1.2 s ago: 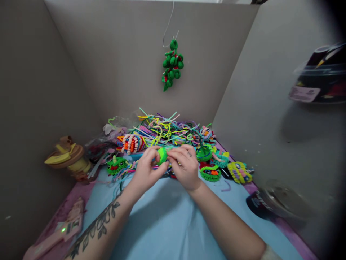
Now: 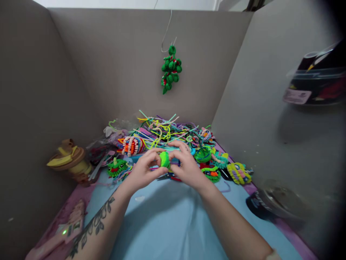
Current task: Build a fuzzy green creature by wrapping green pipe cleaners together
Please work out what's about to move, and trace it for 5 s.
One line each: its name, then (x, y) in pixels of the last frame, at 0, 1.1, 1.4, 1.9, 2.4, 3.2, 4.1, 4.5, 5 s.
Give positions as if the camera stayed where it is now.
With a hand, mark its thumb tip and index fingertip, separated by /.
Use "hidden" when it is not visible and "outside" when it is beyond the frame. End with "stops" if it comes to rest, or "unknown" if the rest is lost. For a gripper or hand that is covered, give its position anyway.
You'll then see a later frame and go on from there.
left hand: (166, 169)/(160, 168) (166, 170)/(161, 169) (164, 170)/(164, 171) (162, 168)/(163, 165) (162, 169)/(165, 169) (164, 171)/(165, 171) (159, 170)/(157, 158) (162, 170)/(161, 156) (164, 159)/(160, 153)
right hand: (173, 163)/(169, 163) (168, 167)/(171, 168) (168, 170)/(173, 168) (167, 162)/(169, 161) (168, 163)/(171, 163) (171, 159)/(170, 161) (172, 156)/(167, 156) (172, 156)/(166, 156) (176, 151)/(169, 151)

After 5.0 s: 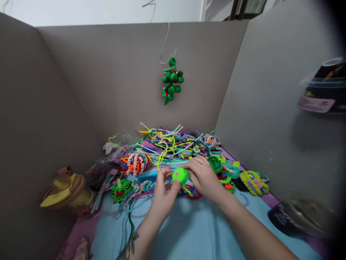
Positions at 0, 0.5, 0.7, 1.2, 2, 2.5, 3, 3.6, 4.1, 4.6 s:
fuzzy lime-green pipe cleaner creature: (180, 177) (162, 168) (138, 161) (71, 169) (120, 163) (130, 164) (135, 164) (137, 159) (152, 163) (143, 163)
green pipe cleaner: hidden hidden hidden hidden hidden (191, 133) (207, 105) (178, 111) (167, 142) (156, 169)
pale yellow pipe cleaner: hidden hidden hidden hidden hidden hidden (190, 124) (206, 247) stops
pink pipe cleaner: hidden hidden hidden hidden hidden hidden (203, 133) (208, 80) hidden hidden
left hand: (178, 181)/(171, 173) (161, 171)/(155, 162) (136, 163)/(129, 158) (82, 176)/(57, 173) (116, 168)/(110, 160) (126, 167)/(122, 160) (134, 170)/(125, 168) (140, 168)/(139, 160) (160, 172)/(159, 167) (147, 170)/(148, 175)
right hand: (189, 170)/(182, 171) (193, 163)/(188, 159) (203, 154)/(200, 151) (162, 200)/(159, 202) (192, 149)/(188, 149) (191, 130)/(191, 133) (224, 80)/(222, 82) (182, 115)/(178, 116) (162, 168)/(159, 167) (170, 169)/(163, 169)

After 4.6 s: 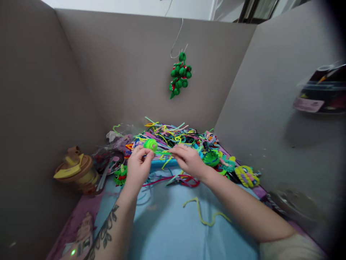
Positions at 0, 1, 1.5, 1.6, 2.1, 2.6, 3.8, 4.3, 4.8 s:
fuzzy lime-green pipe cleaner creature: (150, 146) (127, 140) (136, 141) (138, 141) (149, 142) (182, 158) (177, 164) (183, 165) (182, 166)
green pipe cleaner: (162, 152) (143, 149) (156, 141) (159, 140) (174, 131) hidden (183, 179) hidden hidden
pale yellow pipe cleaner: (202, 217) (202, 217) (198, 204) (193, 178) hidden hidden hidden hidden hidden
pink pipe cleaner: hidden (192, 187) (193, 208) (191, 181) hidden hidden hidden hidden hidden
left hand: (153, 152)/(154, 158) (130, 147)/(130, 150) unknown
right hand: (174, 154)/(168, 153) (198, 185)/(195, 167) (198, 198)/(197, 197) (197, 176)/(197, 176) (192, 149)/(188, 140) (192, 170)/(187, 173) (187, 179)/(187, 181) (192, 165)/(189, 166) (188, 168)/(187, 169)

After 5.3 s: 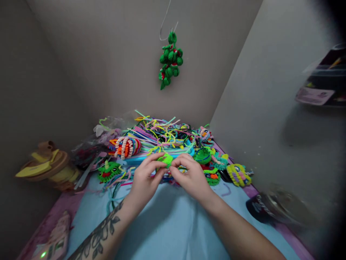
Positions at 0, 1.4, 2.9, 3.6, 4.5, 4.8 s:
fuzzy lime-green pipe cleaner creature: (166, 160) (166, 164) (163, 173) (167, 176) (172, 173) (171, 167)
left hand: (165, 169)/(167, 167) (163, 170)/(168, 172) (163, 170)/(164, 177) (170, 173)/(169, 180) (166, 164)/(165, 160) (168, 164)/(166, 161)
right hand: (172, 167)/(173, 172) (168, 170)/(169, 172) (170, 173)/(165, 171) (175, 175)/(168, 173) (179, 170)/(175, 172) (177, 172)/(172, 172)

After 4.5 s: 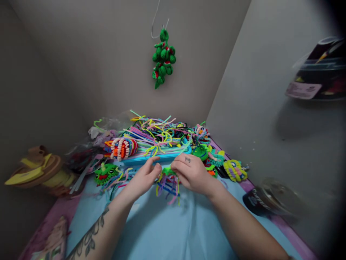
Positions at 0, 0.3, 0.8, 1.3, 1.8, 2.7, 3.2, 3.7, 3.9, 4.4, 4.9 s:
fuzzy lime-green pipe cleaner creature: (168, 172) (167, 167) (162, 161) (168, 157) (162, 157) (160, 159) (154, 155) (139, 148) (139, 148) (134, 145) (134, 146)
green pipe cleaner: hidden hidden hidden hidden hidden hidden (165, 163) (164, 151) stops
left hand: (162, 163)/(161, 159) (164, 164)/(162, 160) (160, 163)/(158, 153) (164, 166)/(160, 157) (163, 168)/(162, 160) (162, 166)/(159, 163) (158, 165)/(158, 160) (141, 154)/(137, 149) (141, 155)/(137, 149) (137, 152)/(132, 147) (136, 151)/(132, 148)
right hand: (175, 169)/(171, 171) (173, 171)/(168, 172) (173, 165)/(173, 167) (176, 160)/(178, 161) (171, 164)/(173, 166) (168, 168)/(169, 170) (168, 165)/(167, 161) (187, 151)/(182, 154) (187, 151)/(183, 154) (189, 151)/(184, 150) (188, 152)/(185, 154)

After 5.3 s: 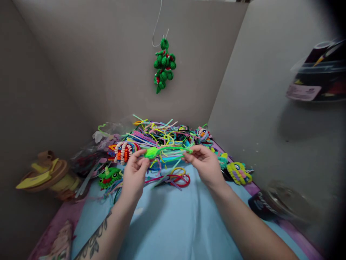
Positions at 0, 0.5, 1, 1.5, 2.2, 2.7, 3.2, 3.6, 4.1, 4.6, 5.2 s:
fuzzy lime-green pipe cleaner creature: (152, 153) (161, 156) (165, 155) (161, 157) (159, 161) (159, 160) (163, 160) (161, 161) (164, 163) stops
green pipe cleaner: (173, 149) (176, 153) (178, 147) (179, 155) (169, 172) (167, 165) (168, 166) (154, 170) (149, 190) (175, 189) (177, 190)
left hand: (150, 159)/(146, 151) (157, 163)/(155, 155) (164, 171)/(157, 161) (164, 169)/(157, 161) (165, 170)/(153, 151) (167, 170)/(151, 150) (169, 172)/(152, 150) (170, 171)/(155, 151) (169, 173)/(161, 157) (167, 175)/(163, 160) (168, 171)/(163, 164)
right hand: (184, 155)/(188, 153) (181, 158)/(184, 158) (178, 162)/(182, 161) (174, 165)/(173, 162) (173, 171)/(168, 166) (178, 164)/(181, 163) (178, 162)/(181, 162) (175, 169)/(170, 168) (179, 168)/(172, 167) (173, 168)/(172, 171) (172, 167)/(173, 167)

